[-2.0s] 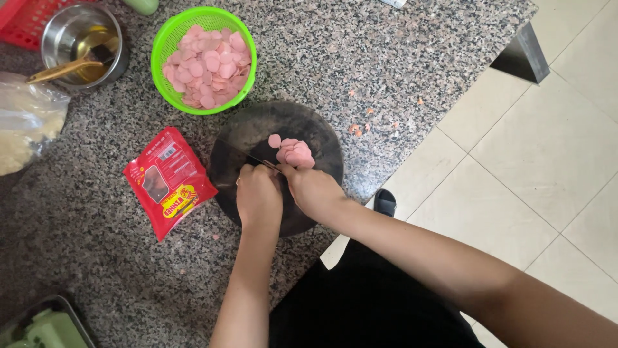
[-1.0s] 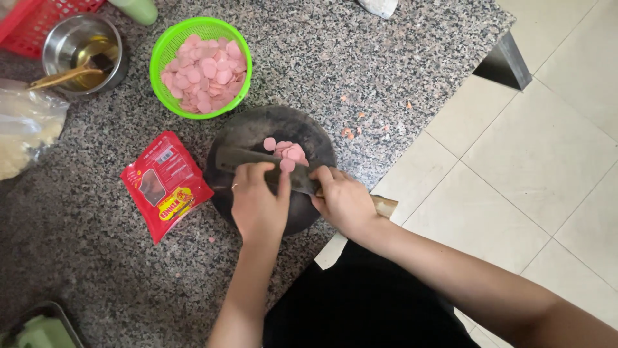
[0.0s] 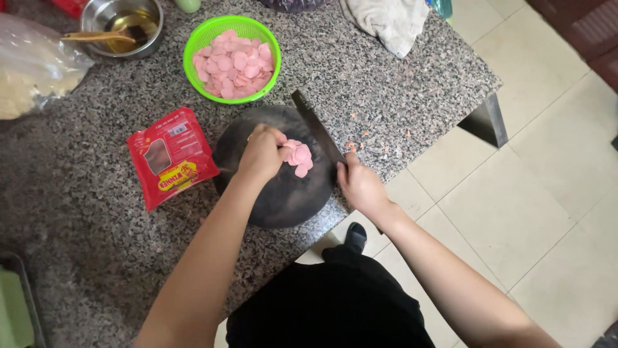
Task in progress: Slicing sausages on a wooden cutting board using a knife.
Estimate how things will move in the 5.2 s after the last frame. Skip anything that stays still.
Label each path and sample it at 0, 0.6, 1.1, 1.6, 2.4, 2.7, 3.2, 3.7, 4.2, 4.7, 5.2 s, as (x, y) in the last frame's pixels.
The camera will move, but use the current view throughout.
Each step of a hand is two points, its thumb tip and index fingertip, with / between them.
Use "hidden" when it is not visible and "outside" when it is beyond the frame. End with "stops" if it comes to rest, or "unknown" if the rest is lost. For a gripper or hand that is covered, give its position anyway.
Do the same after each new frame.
large knife with wooden handle: (326, 141) (323, 135) (322, 137) (326, 138) (324, 138) (323, 136) (322, 137) (322, 140) (294, 166) (285, 181) (283, 185)
short pink sausage piece: hidden hidden hidden (270, 164) (270, 164) (270, 164) (270, 164) (272, 165) (272, 171) (271, 177) hidden
handful of pink sausage slices: (298, 156) (308, 164) (301, 152) (229, 55) hidden hidden hidden hidden hidden hidden hidden
left hand: (286, 154)/(283, 143) (306, 180)/(311, 158) (301, 165)/(302, 151) (241, 68)/(225, 45) (312, 184)/(308, 164) (317, 179)/(310, 176) (247, 68)/(246, 57) (273, 167)/(270, 163) (270, 175)/(270, 178) (268, 183)/(263, 184) (271, 173)/(264, 184)
right hand: (340, 167)/(345, 167) (334, 161)/(348, 150) (334, 166)/(348, 151) (337, 164)/(352, 153) (334, 165)/(349, 154) (333, 164)/(348, 151) (335, 166)/(349, 148) (332, 167)/(344, 159) (310, 194)/(305, 173) (312, 209)/(302, 191) (315, 216)/(301, 194)

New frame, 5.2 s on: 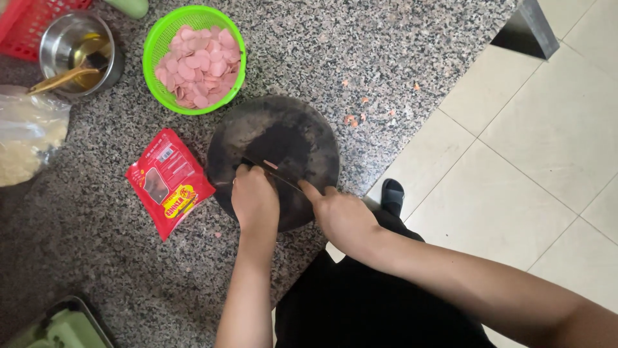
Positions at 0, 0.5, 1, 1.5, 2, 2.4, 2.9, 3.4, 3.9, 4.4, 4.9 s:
large knife with wooden handle: (284, 179) (285, 179) (281, 176) (267, 164) (284, 180) (285, 179) (280, 173) (279, 168) (285, 178) (265, 162) (284, 178)
right hand: (324, 204)/(306, 184) (326, 206)/(307, 184) (319, 198)/(300, 177) (300, 183)/(284, 164) (324, 205)/(308, 184) (325, 205)/(308, 183) (314, 192)/(298, 174) (313, 190)/(300, 172) (321, 199)/(306, 181) (298, 182)/(284, 164) (320, 200)/(306, 182)

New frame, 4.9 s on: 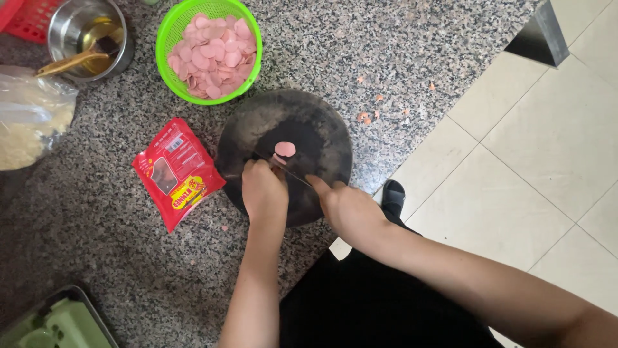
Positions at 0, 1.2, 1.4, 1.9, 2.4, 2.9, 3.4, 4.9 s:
large knife with wooden handle: (292, 174) (291, 176) (289, 173) (272, 159) (291, 177) (281, 168) (283, 168) (292, 177)
right hand: (327, 197)/(313, 179) (329, 201)/(313, 182) (327, 197)/(311, 178) (303, 177)/(291, 162) (328, 199)/(313, 182) (313, 191)/(300, 175) (312, 190)/(302, 174) (326, 200)/(315, 185)

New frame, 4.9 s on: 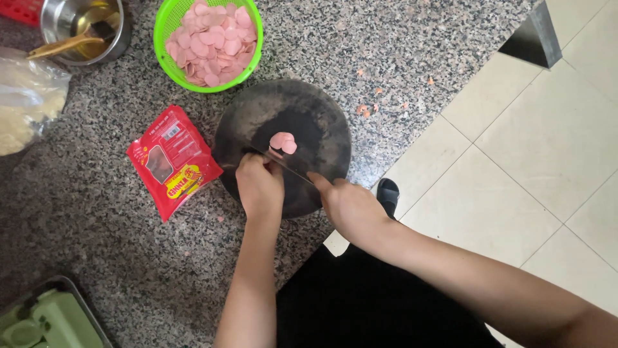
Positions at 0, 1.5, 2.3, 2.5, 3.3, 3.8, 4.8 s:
large knife with wooden handle: (293, 171) (282, 163) (282, 163) (268, 152) (289, 167) (279, 158) (284, 165)
right hand: (326, 195)/(316, 180) (315, 185)/(302, 169) (313, 183)/(302, 170) (298, 172)/(288, 159) (324, 190)/(311, 174) (308, 179)/(298, 166) (310, 191)/(302, 177)

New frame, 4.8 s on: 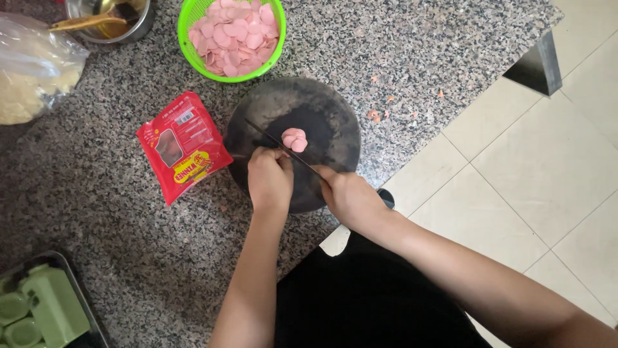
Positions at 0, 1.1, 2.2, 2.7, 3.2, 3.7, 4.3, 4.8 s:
large knife with wooden handle: (298, 159) (284, 149) (298, 158) (294, 155) (290, 152) (296, 159) (293, 156) (289, 152)
right hand: (322, 186)/(315, 173) (308, 174)/(303, 165) (321, 185)/(317, 174) (314, 181)/(309, 170) (312, 178)/(309, 168) (319, 185)/(319, 180) (316, 184)/(313, 174) (314, 180)/(310, 169)

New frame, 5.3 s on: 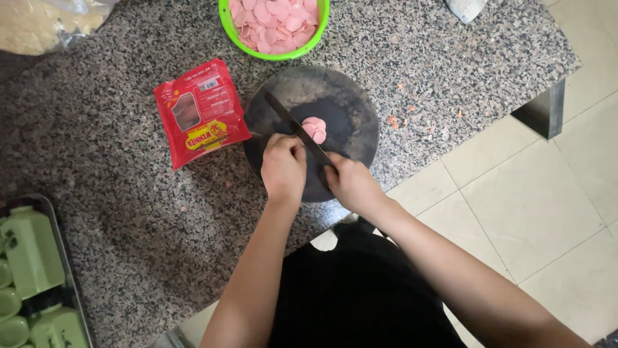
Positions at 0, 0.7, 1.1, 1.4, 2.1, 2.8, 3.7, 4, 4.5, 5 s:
large knife with wooden handle: (308, 141) (313, 151) (312, 149) (311, 148) (304, 139) (316, 151) (318, 147) (329, 145) (321, 150) (316, 144)
right hand: (326, 171)/(323, 162) (332, 180)/(329, 172) (329, 178)/(326, 170) (328, 176)/(324, 168) (321, 168)/(317, 158) (333, 180)/(329, 172) (333, 176)/(329, 171) (343, 173)/(343, 176) (330, 178)/(331, 182) (328, 174)/(328, 169)

